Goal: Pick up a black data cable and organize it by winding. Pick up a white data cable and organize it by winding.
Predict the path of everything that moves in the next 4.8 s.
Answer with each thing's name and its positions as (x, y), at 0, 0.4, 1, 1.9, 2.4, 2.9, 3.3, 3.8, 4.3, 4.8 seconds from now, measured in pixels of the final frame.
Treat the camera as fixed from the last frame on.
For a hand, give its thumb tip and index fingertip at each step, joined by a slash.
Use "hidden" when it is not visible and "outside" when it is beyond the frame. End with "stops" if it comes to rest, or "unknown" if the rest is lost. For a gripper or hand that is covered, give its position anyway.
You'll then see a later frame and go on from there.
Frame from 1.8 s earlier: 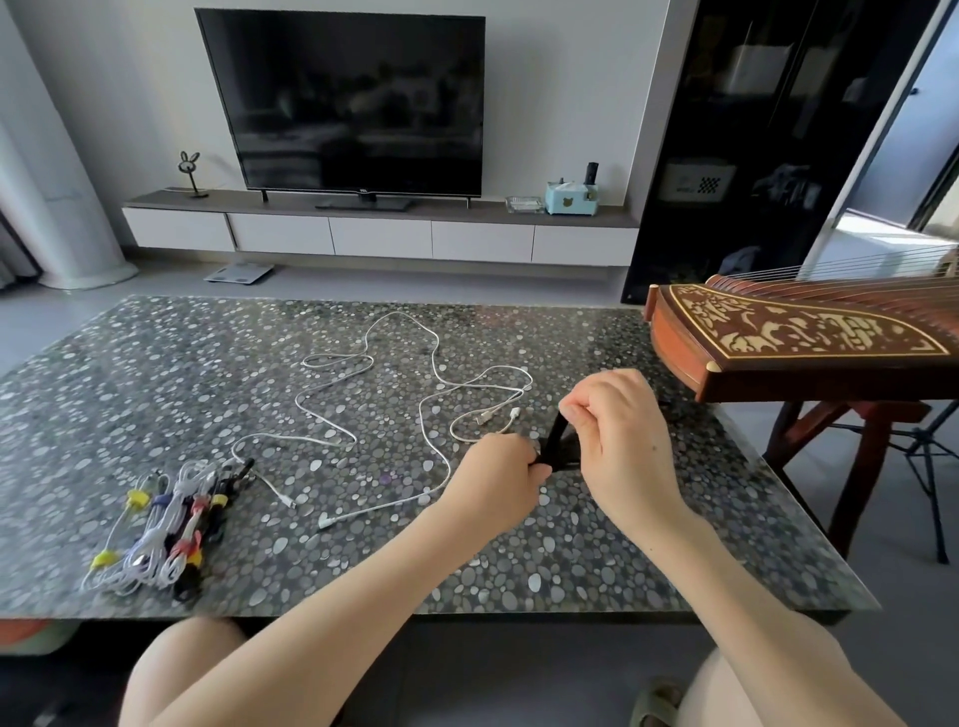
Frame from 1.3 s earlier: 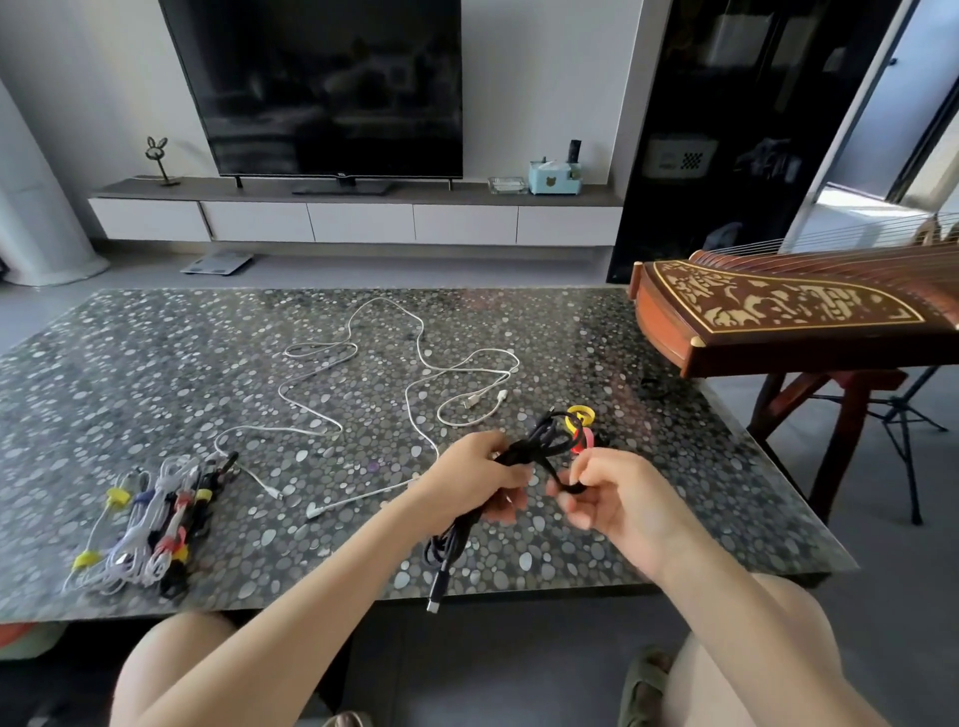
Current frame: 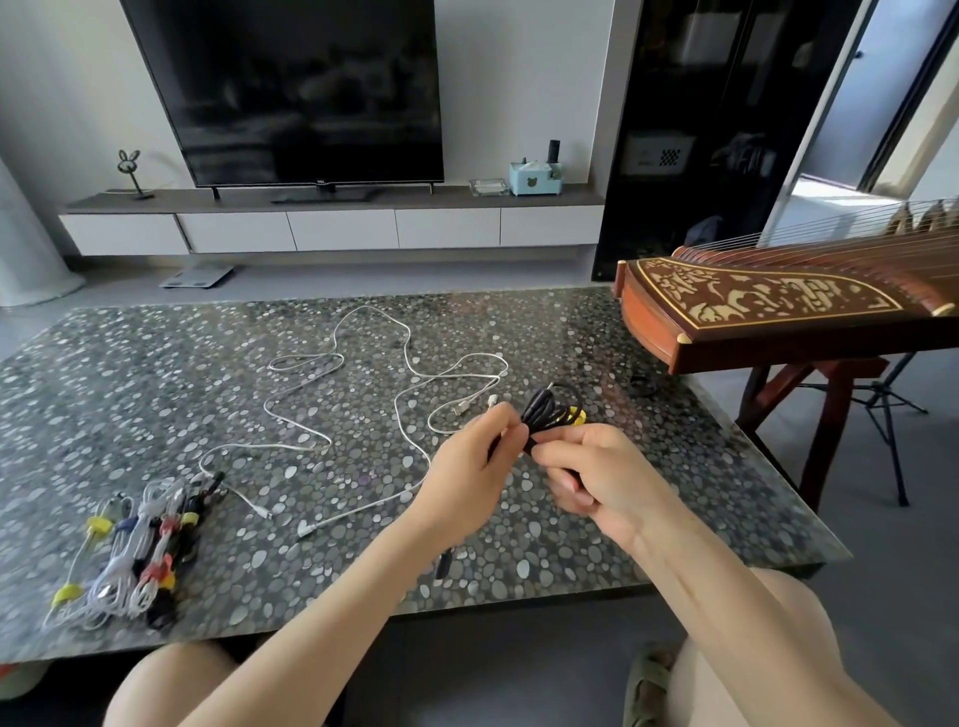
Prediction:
black data cable: (506, 442) (522, 432) (506, 442) (565, 541) (458, 569) (467, 546) (485, 481) (412, 466) (205, 517) (160, 489)
white data cable: (411, 435) (411, 435) (411, 435) (411, 435) (411, 435) (411, 435) (411, 435) (411, 435) (411, 435) (359, 436)
black cable tie: (530, 442) (528, 434) (536, 431) (544, 529) (520, 508) (497, 488) (481, 473) (398, 449) (191, 478) hidden
left hand: (520, 425)/(512, 451) (511, 403)/(507, 427) (508, 411)/(527, 445) (544, 518)/(528, 569) (498, 526)/(503, 551) (507, 505)/(518, 558) (473, 505)/(476, 442) (397, 460)/(410, 448) (210, 484)/(214, 491) (157, 498)/(140, 508)
right hand: (530, 456)/(517, 457) (537, 441)/(529, 446) (549, 435)/(557, 454) (526, 496)/(517, 471) (533, 504)/(515, 520) (530, 496)/(509, 478) (512, 512)/(514, 478) (453, 520)/(442, 484) (242, 527)/(247, 518) (380, 499)/(378, 492)

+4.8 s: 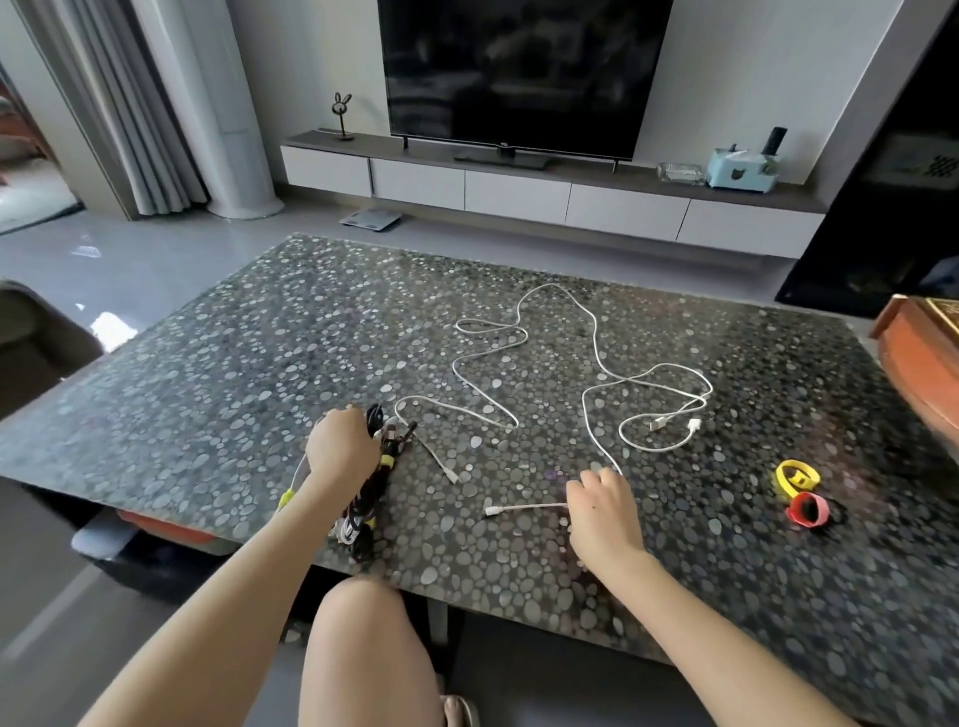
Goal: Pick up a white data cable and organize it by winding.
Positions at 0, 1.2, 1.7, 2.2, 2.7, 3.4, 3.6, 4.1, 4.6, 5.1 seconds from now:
black data cable: (372, 427) (363, 450) stops
white data cable: (599, 442) (886, 318) outside (839, 322) (771, 344) (678, 441) (738, 375) (767, 353) (753, 366) (763, 411)
left hand: (367, 434)/(354, 440) (788, 214)/(855, 253) (869, 4)/(918, 70) (825, 207)/(869, 224) (789, 218)/(824, 232) (679, 261)/(681, 281) (727, 273)/(747, 349) (785, 373)/(749, 408) (729, 317)/(733, 374) (766, 325)/(778, 354)
right hand: (568, 502)/(565, 493) (829, 371)/(808, 374) outside (812, 239)/(809, 261) (849, 256)/(817, 243) (773, 419)/(760, 444) (823, 315)/(795, 350) (943, 226)/(895, 269) (827, 338)/(820, 365) (780, 332)/(773, 364)

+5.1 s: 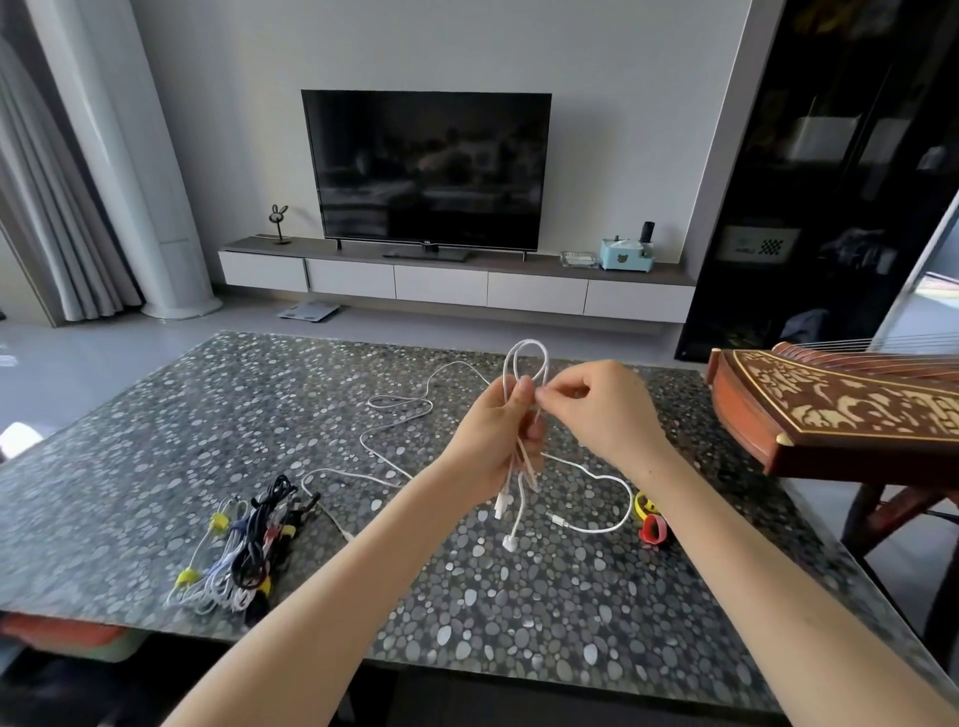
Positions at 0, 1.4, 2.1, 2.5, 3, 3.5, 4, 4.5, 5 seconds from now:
white data cable: (520, 438) (531, 508) (569, 585) (539, 575) (560, 590) (617, 526) (614, 581) (584, 564) (560, 528)
red cable tie: (653, 529) (653, 529) (653, 529) (653, 529) (653, 529) (657, 545) (668, 571) (641, 552) (610, 542)
left hand: (529, 378)/(541, 398) (570, 515)/(552, 523) (577, 595)/(536, 586) (567, 594)/(605, 534) (613, 580)/(611, 581) (617, 545)/(614, 550) (662, 561)/(649, 583) (623, 546)/(605, 557) (575, 532)/(559, 561)
right hand: (533, 382)/(535, 405) (586, 508)/(582, 430) (578, 576)/(588, 613) (585, 579)/(591, 605) (637, 588)/(622, 609) (664, 542)/(668, 574) (669, 579)/(663, 580) (656, 567)/(650, 573) (611, 546)/(597, 551)

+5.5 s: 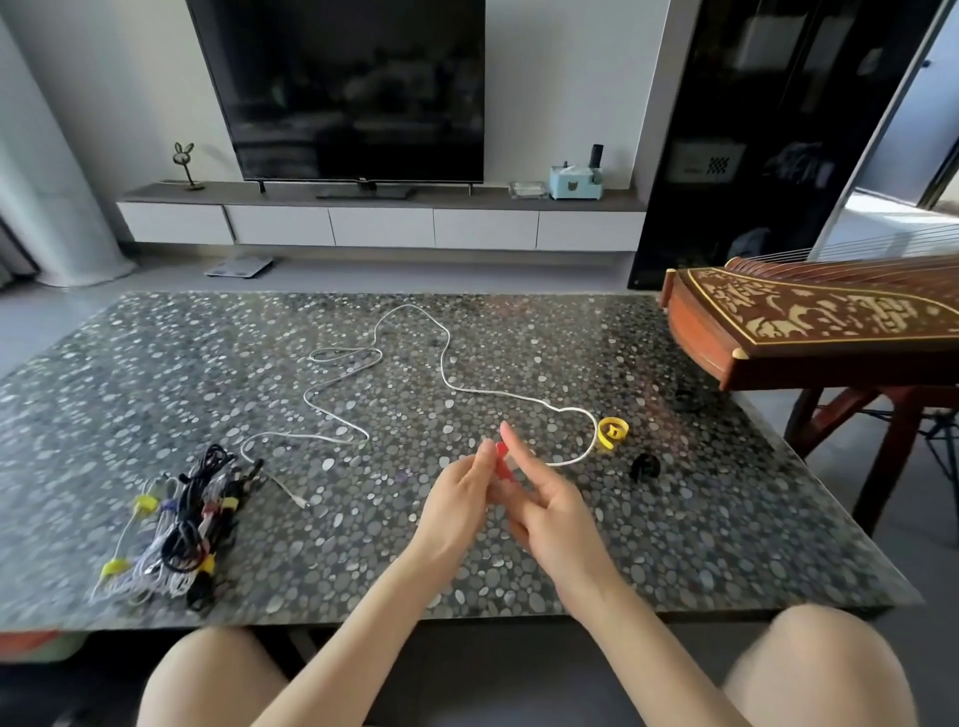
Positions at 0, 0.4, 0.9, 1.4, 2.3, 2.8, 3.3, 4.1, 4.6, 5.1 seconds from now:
white data cable: (512, 457) (504, 448) (527, 476) (537, 502) (533, 499) (540, 499) (559, 498) (567, 491) (553, 473) (521, 533)
red cable tie: (502, 460) (499, 472) (523, 487) (543, 462) (529, 481) (532, 493) (553, 460) (556, 460) (540, 485) (540, 497)
left hand: (494, 437)/(514, 484) (485, 433)/(493, 451) (511, 447)/(502, 477) (536, 465)/(524, 486) (526, 460)/(527, 487) (531, 462)/(527, 494) (534, 495)/(552, 519) (532, 473)/(544, 490) (525, 448)/(528, 478) (541, 463)/(538, 484)
right hand: (496, 475)/(494, 419) (517, 496)/(519, 453) (548, 498)/(539, 480) (547, 456)/(568, 423) (543, 443)/(535, 458) (538, 454)/(530, 461) (536, 375)/(546, 387) (553, 430)/(549, 441) (536, 501)/(530, 507) (536, 524)/(533, 519)

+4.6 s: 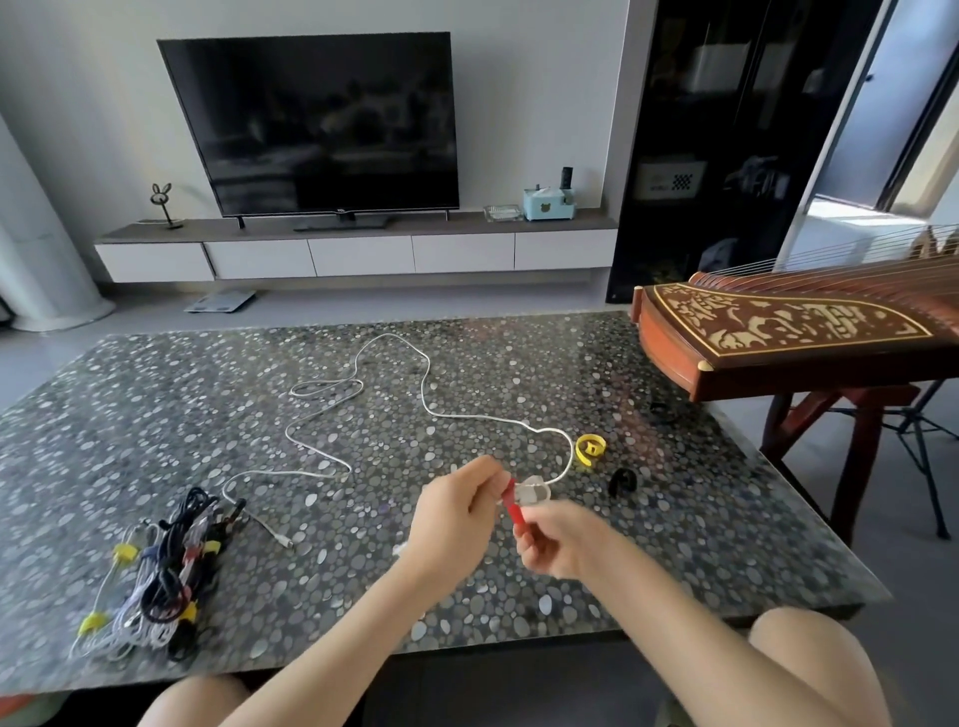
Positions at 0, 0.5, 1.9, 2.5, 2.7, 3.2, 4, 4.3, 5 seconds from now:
white data cable: (524, 495) (496, 555) (510, 442) (563, 450) (549, 448) (539, 387) (524, 434) (518, 454) (496, 484)
red cable tie: (514, 507) (515, 518) (525, 431) (552, 401) (539, 394) (532, 398) (570, 397) (562, 411) (521, 440)
left hand: (497, 472)/(501, 500) (512, 486)/(510, 506) (517, 396)/(523, 417) (530, 388)/(543, 400) (526, 395)/(535, 406) (510, 399)/(527, 405) (564, 433)/(555, 442) (544, 423)/(545, 428) (518, 448)/(520, 450)
right hand: (515, 521)/(509, 528) (516, 544)/(512, 540) (521, 414)/(505, 421) (559, 392)/(550, 409) (549, 389)/(543, 406) (540, 392)/(527, 417) (562, 377)/(541, 396) (591, 374)/(555, 365) (529, 445)/(522, 481)

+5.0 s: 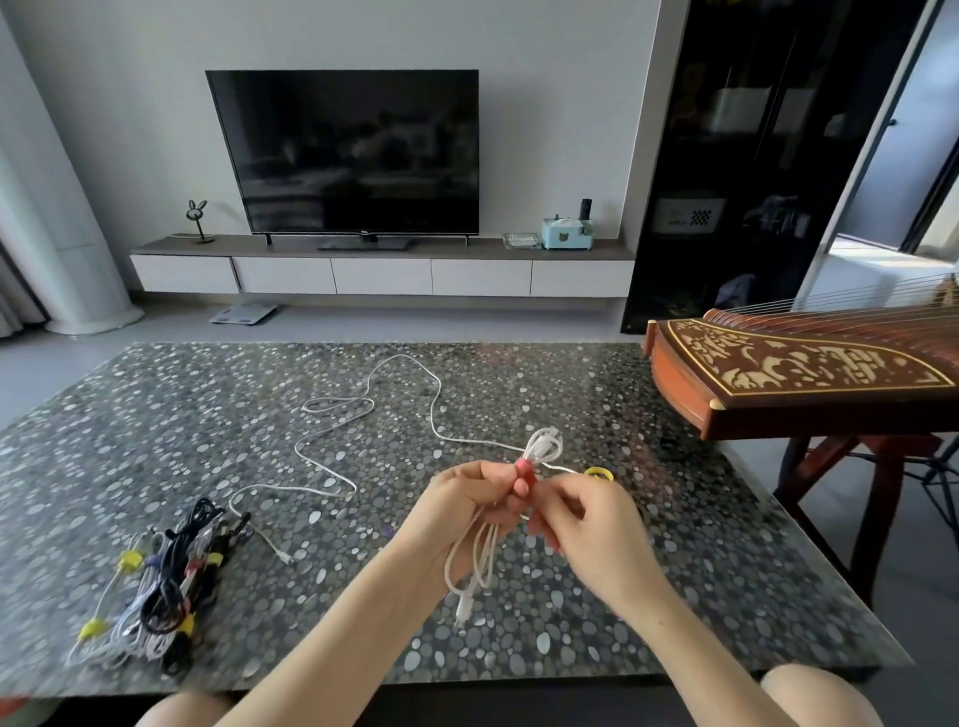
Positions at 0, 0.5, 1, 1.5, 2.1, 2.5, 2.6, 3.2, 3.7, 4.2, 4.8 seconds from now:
white data cable: (498, 517) (533, 486) (494, 520) (493, 519) (527, 461) (499, 526) (522, 506) (554, 502) (561, 508) (562, 495) (478, 489)
red cable tie: (524, 474) (552, 504) (532, 474) (512, 473) (510, 453) (523, 488) (526, 497) (550, 494) (567, 493) (564, 532) (471, 522)
black cable tie: hidden hidden hidden hidden hidden hidden hidden hidden (678, 451) (678, 451) (622, 469)
left hand: (521, 481)/(522, 483) (513, 491)/(520, 495) (516, 474)/(508, 487) (507, 458)/(515, 481) (502, 478)/(524, 476) (520, 485)/(529, 522) (523, 496)/(517, 538) (521, 500)/(516, 514) (555, 503)/(560, 509) (575, 468)/(585, 492) (507, 470)/(486, 481)
right hand: (532, 479)/(523, 515) (529, 484)/(522, 502) (580, 449)/(560, 436) (520, 481)/(504, 509) (517, 439)/(505, 482) (516, 489)/(497, 499) (516, 505)/(498, 512) (526, 507)/(522, 512) (569, 494)/(560, 488) (604, 534)/(580, 515) (663, 474)/(659, 469)

